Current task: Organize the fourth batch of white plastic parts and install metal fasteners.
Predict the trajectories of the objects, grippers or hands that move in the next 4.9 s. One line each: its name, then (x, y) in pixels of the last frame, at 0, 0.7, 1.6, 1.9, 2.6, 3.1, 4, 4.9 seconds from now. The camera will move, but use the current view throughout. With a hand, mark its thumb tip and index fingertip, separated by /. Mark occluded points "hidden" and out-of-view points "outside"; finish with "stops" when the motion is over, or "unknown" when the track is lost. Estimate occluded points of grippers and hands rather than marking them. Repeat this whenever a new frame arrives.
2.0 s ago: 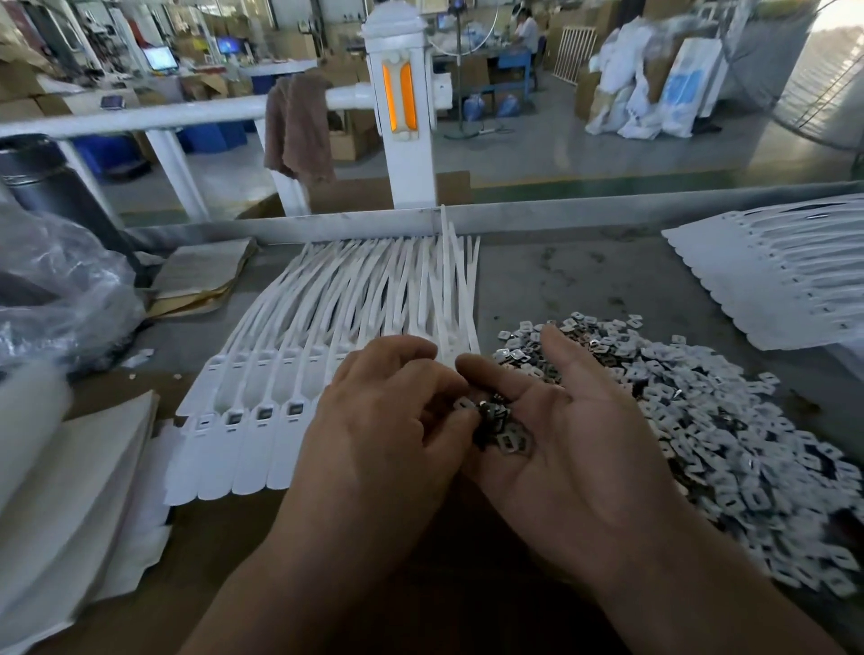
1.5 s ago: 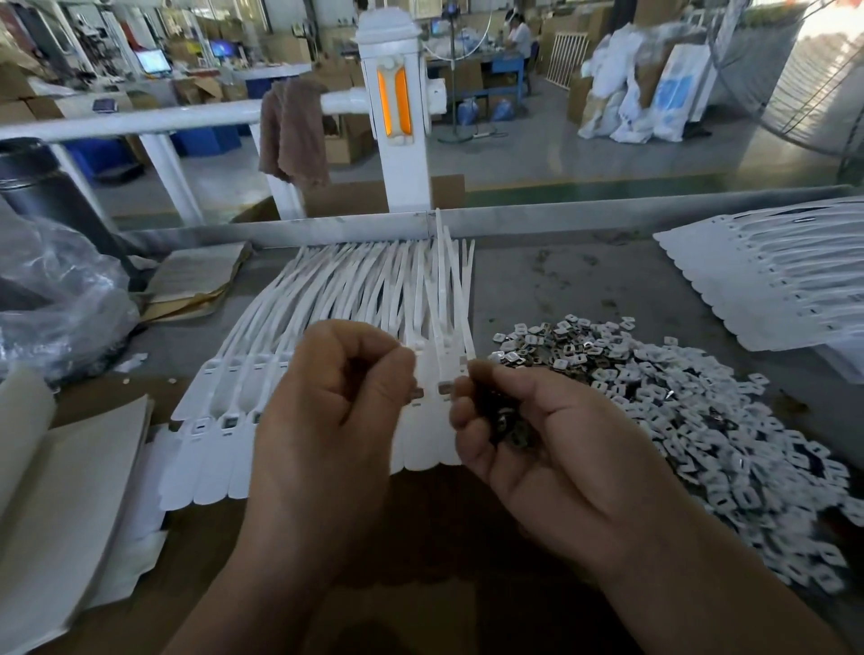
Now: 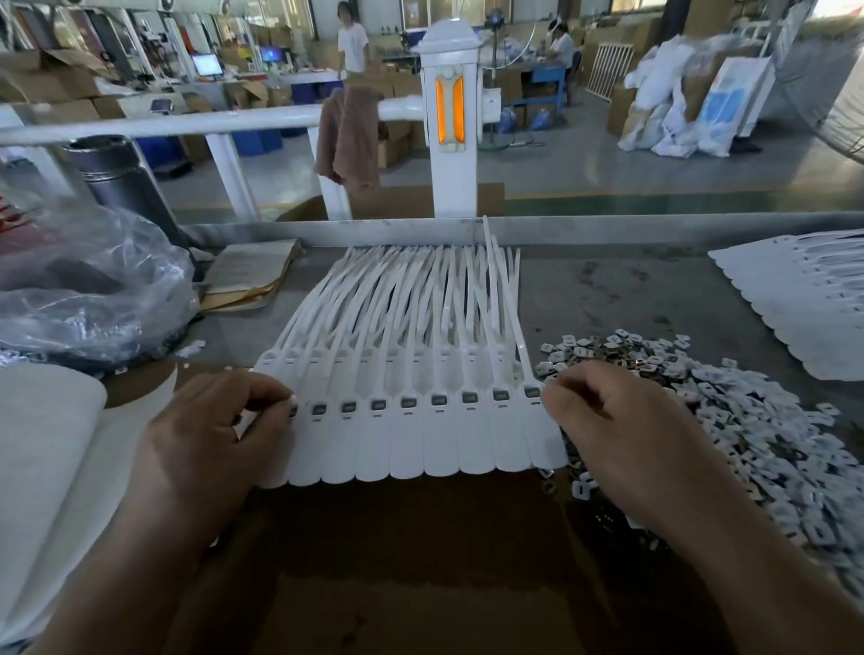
left hand: (287, 408)/(294, 405) (281, 422)/(289, 413) (281, 439)/(284, 421) (284, 428)/(293, 411) (288, 404)/(260, 380) (298, 405)/(264, 370) (344, 489)/(304, 389) (439, 567)/(448, 515)
right hand: (543, 383)/(541, 387) (544, 393)/(538, 381) (543, 403)/(540, 378) (542, 406)/(543, 383) (542, 404)/(544, 377) (543, 408)/(538, 377) (544, 408)/(537, 379) (550, 377)/(546, 370)

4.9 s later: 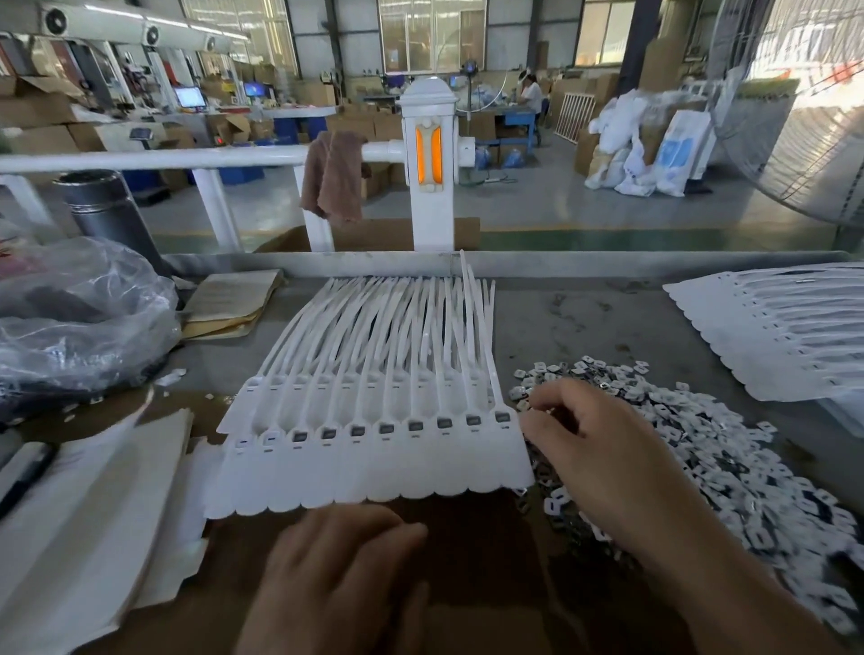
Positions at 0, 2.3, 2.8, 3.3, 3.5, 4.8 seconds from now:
handful of small white plastic caps: hidden hidden hidden hidden (543, 448) (484, 530)

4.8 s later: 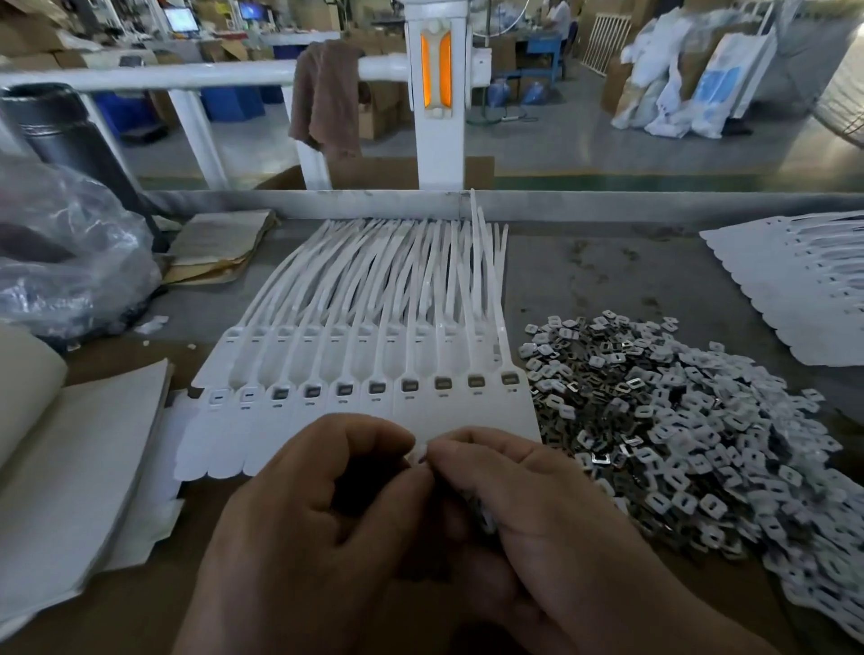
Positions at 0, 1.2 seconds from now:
handful of small white plastic caps: (482, 515) (462, 558)
left hand: (450, 507)/(433, 464) (283, 401)/(286, 397)
right hand: (427, 455)/(433, 497) (390, 506)/(369, 540)

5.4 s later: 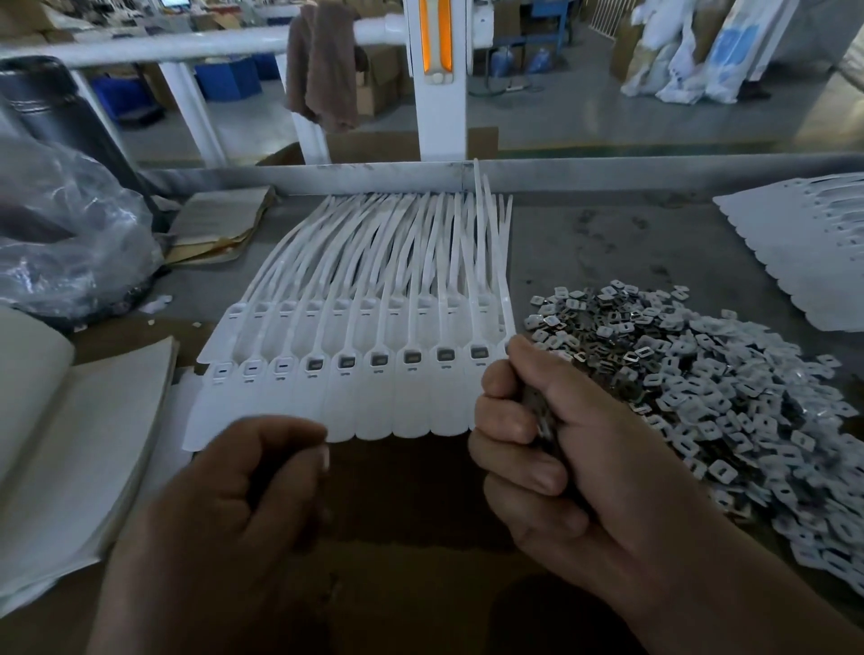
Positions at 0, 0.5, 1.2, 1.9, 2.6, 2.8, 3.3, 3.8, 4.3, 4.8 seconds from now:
strip of white plastic seal ties: (370, 334) (373, 333) (373, 335) (374, 338) (373, 338) (374, 340) (372, 335) (372, 335) (370, 332) (376, 313)
handful of small white plastic caps: (543, 421) (534, 428) (540, 426) (541, 426) (540, 426) (537, 429) (472, 498) (469, 491) (476, 473) (462, 499)
left hand: (332, 454)/(341, 433) (317, 368)/(317, 348) (311, 375)/(319, 336) (320, 377)/(328, 359) (310, 374)/(317, 354) (318, 391)/(320, 367) (302, 364)/(318, 360) (345, 471)/(312, 362) (324, 457)/(311, 372) (335, 439)/(316, 356)
right hand: (503, 340)/(492, 383) (497, 347)/(485, 397) (498, 347)/(487, 396) (501, 347)/(489, 393) (499, 346)/(487, 392) (497, 347)/(484, 396) (415, 441)/(409, 479) (418, 440)/(402, 465) (438, 419)/(417, 440) (414, 447)/(405, 486)

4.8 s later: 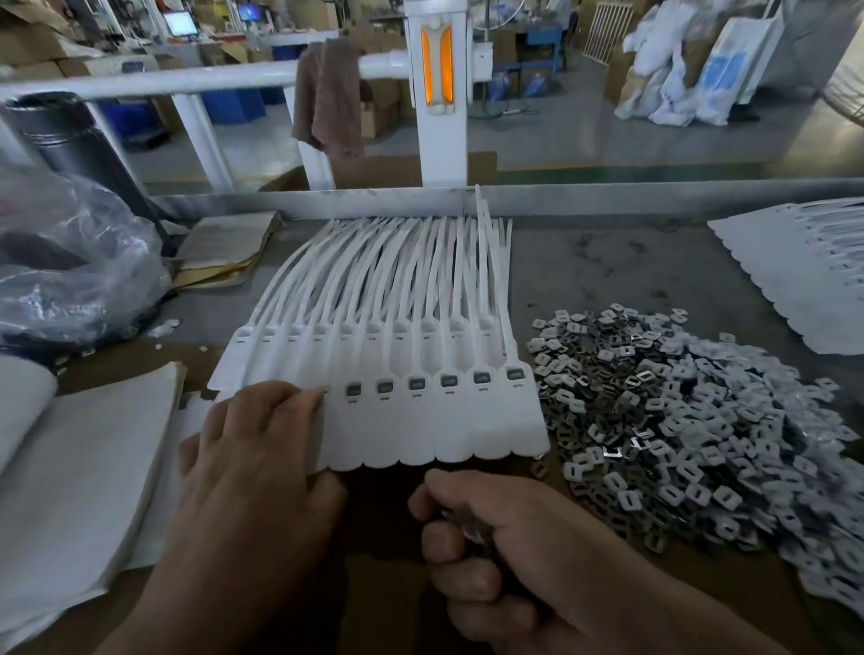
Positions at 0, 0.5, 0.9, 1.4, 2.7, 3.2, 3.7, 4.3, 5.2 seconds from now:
handful of small white plastic caps: (470, 528) (519, 464) (525, 464) (522, 477) (506, 508) (495, 523) (489, 544) stops
left hand: (342, 466)/(323, 382) (434, 421)/(432, 372) (493, 430)/(490, 419) (480, 419)/(477, 412) unknown
right hand: (422, 475)/(413, 515) (532, 380)/(450, 398) (534, 371)/(452, 376) (480, 394)/(444, 429) (466, 426)/(469, 501) (421, 454)/(434, 516) (406, 481)/(401, 523) (415, 482)/(401, 520) (414, 480)/(405, 522)

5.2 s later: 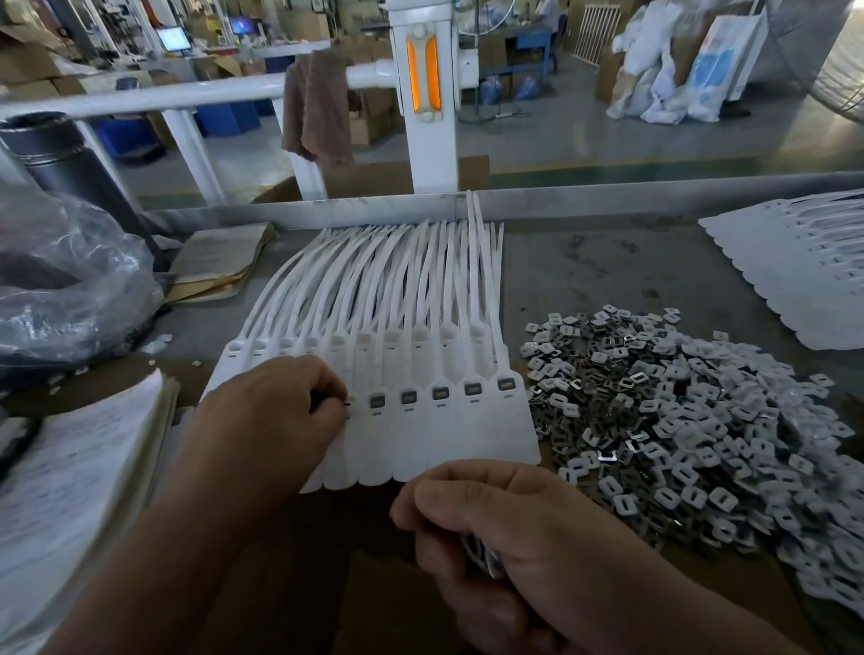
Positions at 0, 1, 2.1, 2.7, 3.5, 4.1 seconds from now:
handful of small white plastic caps: (481, 554) (478, 553) (507, 488) (512, 472) (499, 509) (485, 525)
left hand: (346, 397)/(346, 395) (347, 391)/(340, 394) (345, 502)/(335, 417) (481, 462)/(469, 408) unknown
right hand: (402, 493)/(393, 536) (413, 496)/(388, 529) (475, 403)/(450, 443) (520, 372)/(434, 384) (446, 439)/(456, 506) (424, 485)/(417, 519)

